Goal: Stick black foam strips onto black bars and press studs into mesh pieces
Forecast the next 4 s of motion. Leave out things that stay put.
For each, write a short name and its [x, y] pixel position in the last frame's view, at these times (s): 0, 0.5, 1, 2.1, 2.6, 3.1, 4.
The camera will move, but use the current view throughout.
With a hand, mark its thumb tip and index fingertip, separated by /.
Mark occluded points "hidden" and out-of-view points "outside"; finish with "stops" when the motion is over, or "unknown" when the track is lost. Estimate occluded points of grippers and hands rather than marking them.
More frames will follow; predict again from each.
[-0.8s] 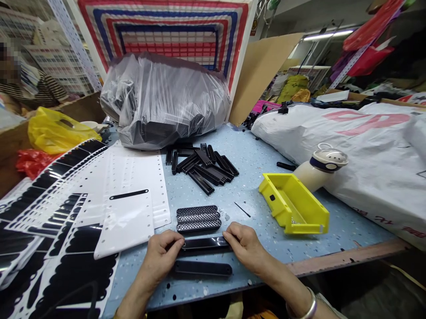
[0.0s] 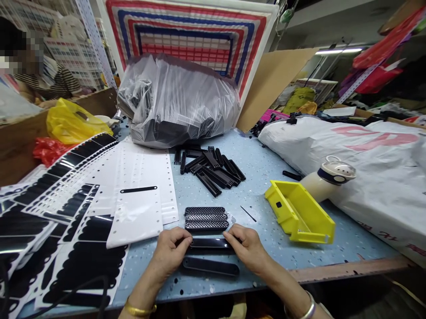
black bar with glossy strip: [208, 244] [203, 246] [216, 249] [219, 260] [214, 262] [196, 255] hidden
folded white sheet of black strips: [136, 215] [136, 215] [136, 215] [136, 215] [136, 215] [140, 210] [126, 276]
black foam strip: [138, 189] [138, 189] [138, 189] [138, 189] [138, 189] [138, 189] [144, 221]
left hand: [190, 238]/[193, 246] [190, 237]/[192, 246] [194, 240]/[195, 242] [203, 273]/[204, 254] [190, 281]/[201, 253] [116, 241]/[133, 233] [115, 242]/[120, 235]
right hand: [225, 231]/[235, 248] [208, 230]/[223, 247] [232, 233]/[236, 243] [238, 247]/[236, 261] [236, 275]/[227, 250] [193, 236]/[186, 222] [149, 273]/[138, 265]

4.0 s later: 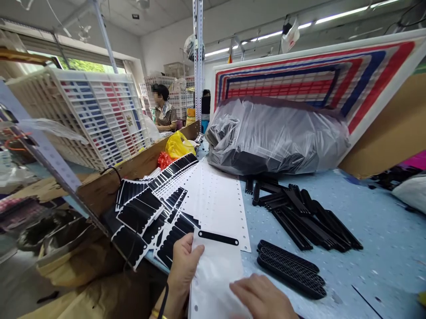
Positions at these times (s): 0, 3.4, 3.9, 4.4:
folded white sheet of black strips: [216, 276] hidden hidden [234, 224]

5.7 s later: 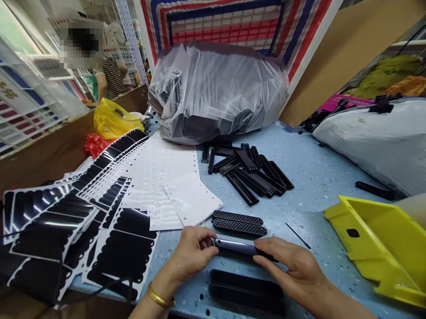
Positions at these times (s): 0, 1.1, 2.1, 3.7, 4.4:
right hand: [260, 250]/[251, 249] [256, 248]/[249, 251] [256, 250]/[249, 253] [254, 246]/[247, 238] [252, 247]/[244, 250]

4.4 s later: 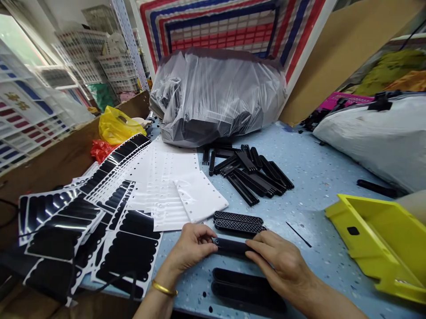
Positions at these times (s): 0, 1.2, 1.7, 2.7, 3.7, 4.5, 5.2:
left hand: [216, 248]/[219, 243] [216, 248]/[219, 242] [216, 248]/[219, 243] [219, 238]/[219, 243] [216, 246]/[220, 240] [216, 242]/[220, 246] [222, 242]/[224, 248]
right hand: [251, 246]/[244, 248] [251, 246]/[242, 248] [251, 246]/[242, 247] [253, 249]/[242, 249] [251, 252]/[242, 251] [252, 254]/[245, 258] [250, 254]/[242, 251]

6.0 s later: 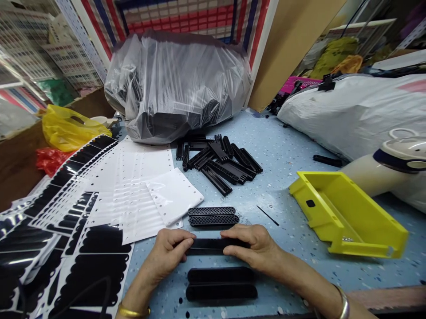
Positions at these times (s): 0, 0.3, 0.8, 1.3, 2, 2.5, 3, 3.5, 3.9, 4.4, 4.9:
black foam strip: [214, 244] [216, 244] [224, 247] [231, 247] [222, 245] [217, 245] [219, 246] [218, 246] stops
black mesh bar: [213, 250] [216, 251] [224, 253] [231, 251] [222, 250] [217, 251] [219, 251] [218, 252] stops
left hand: [195, 240]/[199, 243] [195, 241]/[197, 244] [208, 247]/[212, 244] [218, 249]/[224, 254] [206, 248]/[214, 238] [195, 239]/[203, 243] stops
right hand: [222, 249]/[216, 238] [242, 245]/[238, 235] [248, 252]/[241, 239] [244, 249]/[236, 251] [246, 246]/[240, 247] [239, 243]/[243, 252] [238, 241]/[242, 247] [239, 243]/[233, 227] [239, 243]/[232, 233] [237, 243]/[240, 244] [233, 236]/[248, 255]

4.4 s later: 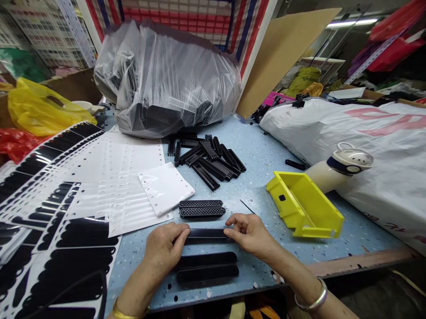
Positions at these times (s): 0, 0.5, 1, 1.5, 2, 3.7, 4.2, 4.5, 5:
folded white sheet of black strips: [166, 188] [166, 188] [166, 188] [166, 188] [166, 188] [142, 203] [104, 185] [106, 192] [118, 206]
black foam strip: [206, 233] [204, 231] [209, 227] [207, 225] [201, 226] [208, 226] [208, 226] [208, 226] hidden
black mesh bar: [206, 239] [204, 237] [209, 234] [207, 231] [201, 231] [208, 230] [208, 230] [208, 230] hidden
left hand: [185, 229]/[192, 232] [185, 229]/[192, 233] [186, 227]/[189, 238] [202, 224]/[187, 228] [181, 228]/[186, 238] [133, 204]/[132, 211] [45, 196]/[50, 197] [9, 229]/[1, 236] [26, 267]/[36, 269]
right hand: [224, 230]/[226, 231] [221, 224]/[232, 240] [230, 220]/[228, 232] [219, 226]/[227, 240] [212, 221]/[217, 230] unknown

